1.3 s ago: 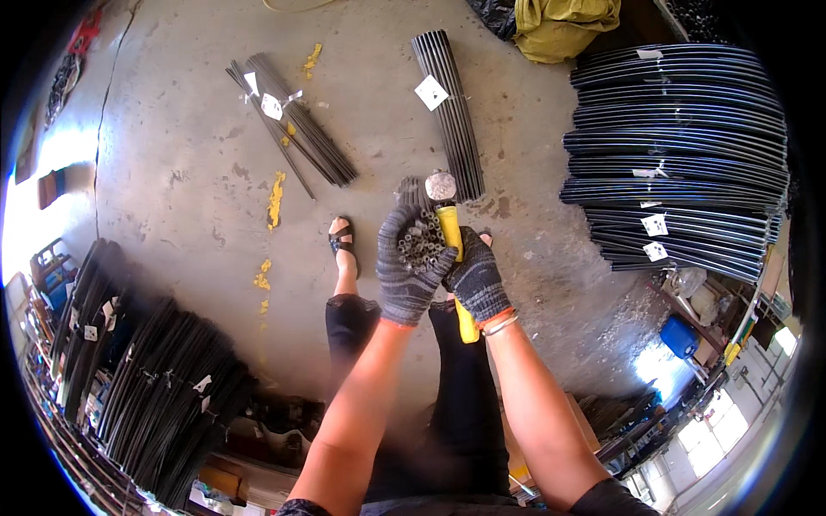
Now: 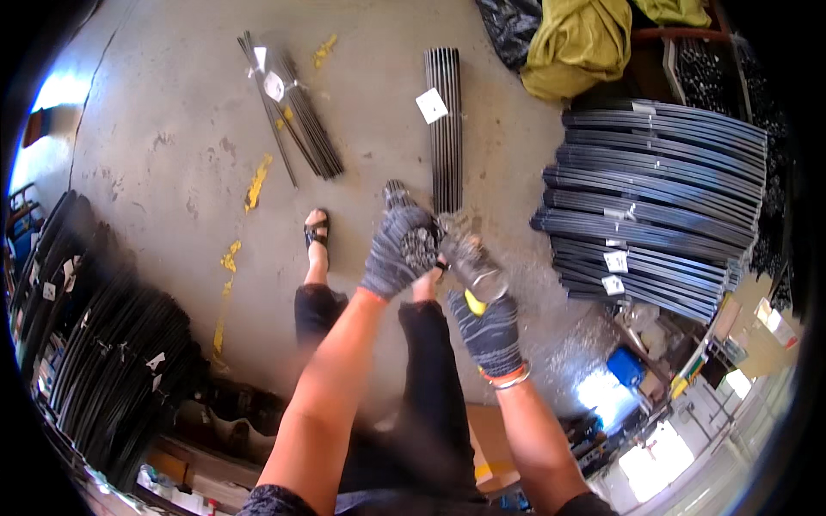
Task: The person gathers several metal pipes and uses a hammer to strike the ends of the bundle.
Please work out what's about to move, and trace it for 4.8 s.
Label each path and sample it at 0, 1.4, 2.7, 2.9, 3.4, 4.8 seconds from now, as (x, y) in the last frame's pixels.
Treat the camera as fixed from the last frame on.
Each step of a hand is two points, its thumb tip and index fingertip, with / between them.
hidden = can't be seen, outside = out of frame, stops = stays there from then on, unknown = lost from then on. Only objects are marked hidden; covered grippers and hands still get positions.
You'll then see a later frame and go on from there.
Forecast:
yellow-handled hammer: (475, 290) (509, 330) (471, 298) (490, 324) (516, 333) (476, 278)
bundle of thin metal pipes: (409, 223) (406, 225) (416, 224) (406, 226) (412, 224) (422, 234)
left hand: (437, 250)/(425, 230) (435, 241)/(430, 229) (447, 238)/(444, 226) (439, 234)/(437, 225) (445, 239)/(438, 226) (440, 273)/(452, 226)
right hand: (453, 300)/(468, 289) (452, 298)/(463, 293) (453, 307)/(460, 305) (456, 326)/(464, 320) (454, 314)/(463, 310) (464, 263)/(468, 268)

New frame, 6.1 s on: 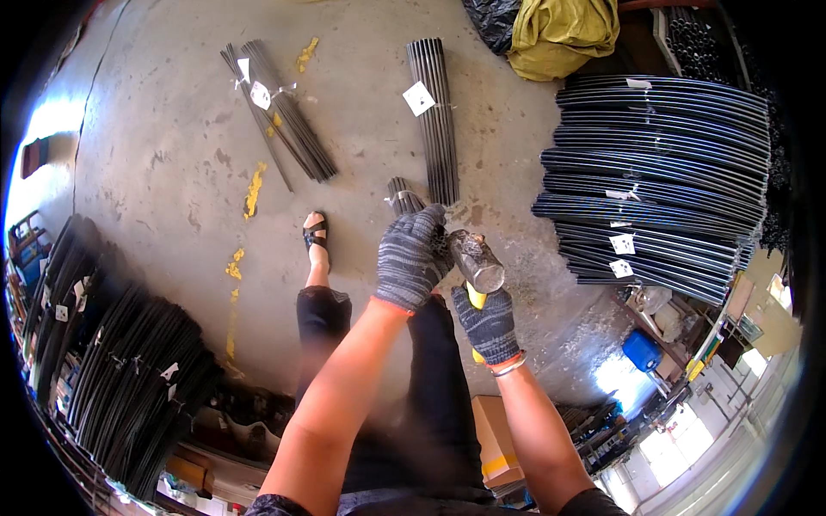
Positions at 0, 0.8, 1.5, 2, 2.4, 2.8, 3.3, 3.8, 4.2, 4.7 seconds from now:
yellow-handled hammer: (476, 290) (477, 279) (531, 331) (479, 283) (480, 289) (475, 283) (471, 288) (495, 244) (433, 279) (414, 287)
bundle of thin metal pipes: (416, 219) (412, 219) (411, 221) (418, 220) (419, 219) (414, 220) (407, 220) (405, 237) (394, 244) (370, 240)
left hand: (447, 245)/(442, 216) (446, 237)/(439, 212) (449, 240)/(440, 213) (447, 233)/(440, 207) (455, 235)/(449, 208) (448, 235)/(438, 200) (439, 236)/(426, 212) (426, 264)/(423, 233) (421, 303)/(410, 257) (349, 286)/(349, 275)
right hand: (458, 291)/(469, 272) (460, 276)/(470, 262) (486, 298)/(496, 287) (470, 289)/(479, 275) (466, 291)/(477, 274) (461, 281)/(469, 270) (451, 288)/(461, 272) (472, 248)/(483, 245) (415, 286)/(428, 275) (395, 291)/(407, 289)

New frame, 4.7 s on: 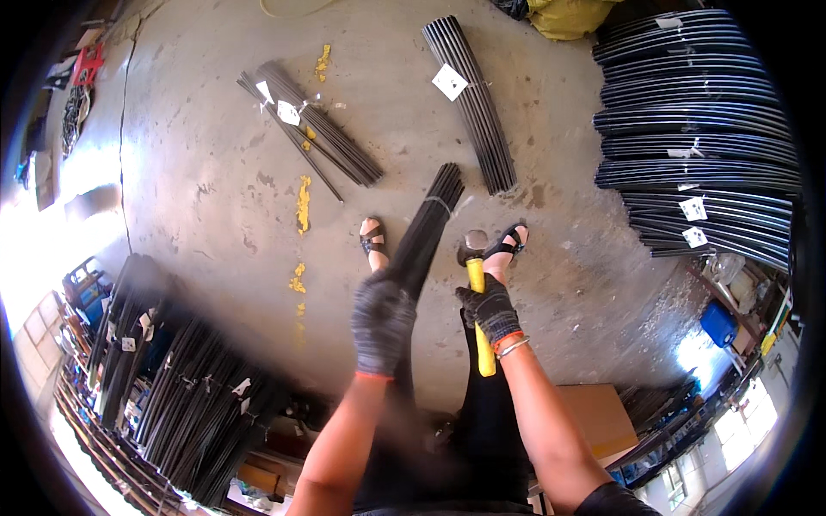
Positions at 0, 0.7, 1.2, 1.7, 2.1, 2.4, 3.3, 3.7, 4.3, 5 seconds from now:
yellow-handled hammer: (478, 286) (493, 269) (514, 252) (536, 246) (537, 249) (539, 245) (582, 245) (595, 226) (600, 201) (583, 227)
bundle of thin metal pipes: (419, 243) (325, 140) (348, 115) (349, 107) stops
bundle of thick metal pipes with white tag: (474, 102) (474, 102) (474, 102) (516, 140) (528, 139) (615, 130) (515, 198) (485, 190) (486, 173) (477, 148)
left hand: (402, 296)/(398, 285) (360, 186)/(359, 176) (410, 179)/(408, 163) (495, 166)/(473, 159) (472, 192)/(458, 179) (498, 237)/(460, 213) (538, 248)/(521, 202) (560, 228)/(545, 180) (548, 197)/(535, 147) (496, 166)/(483, 136)
right hand: (456, 293)/(470, 289) (478, 267)/(485, 273) (505, 249)/(506, 253) (533, 242)/(530, 245) (534, 244)/(527, 240) (529, 248)/(527, 217) (561, 250)/(571, 229) (577, 223)/(586, 214) (580, 190)/(591, 168) (559, 240)/(570, 221)

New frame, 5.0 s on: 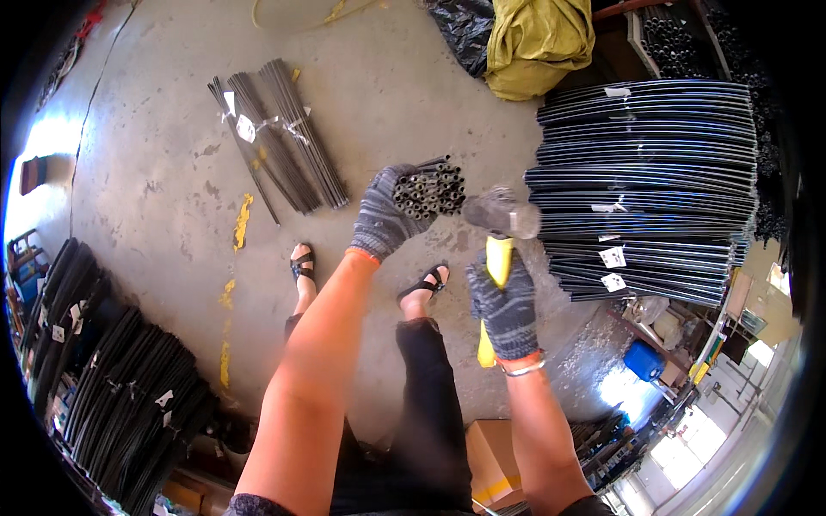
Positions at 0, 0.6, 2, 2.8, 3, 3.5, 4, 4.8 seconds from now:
yellow-handled hammer: (498, 262) (584, 260) (502, 245) (585, 236) (481, 210) (504, 178) (661, 275) (604, 239)
bundle of thick metal pipes with white tag: (418, 191) (407, 194) (406, 187) (402, 192) (398, 190) (397, 195) (400, 194) (410, 197)
left hand: (429, 208)/(422, 181) (422, 205)/(427, 176) (418, 191)/(416, 172) (428, 200)/(410, 171) (415, 197)/(401, 173) (421, 199)/(405, 174) (425, 202)/(412, 175) (418, 205)/(410, 184)
right hand: (477, 272)/(487, 257) (516, 256)/(531, 251) (460, 251)/(471, 240) (485, 226)/(494, 221) (454, 245)/(468, 241) (450, 221)/(470, 214) (517, 235)/(533, 238) (502, 265)/(518, 265)

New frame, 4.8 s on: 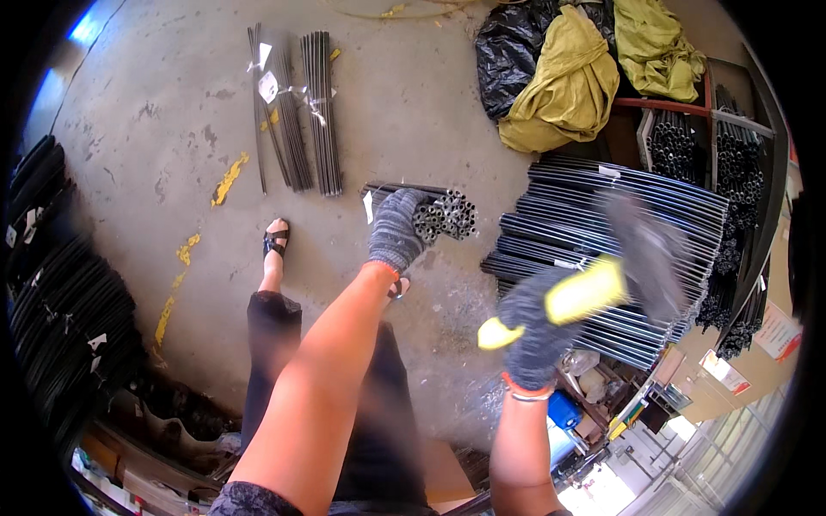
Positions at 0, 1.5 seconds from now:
yellow-handled hammer: (590, 289) (450, 281)
right hand: (514, 290)/(524, 293) (440, 300)/(451, 299)

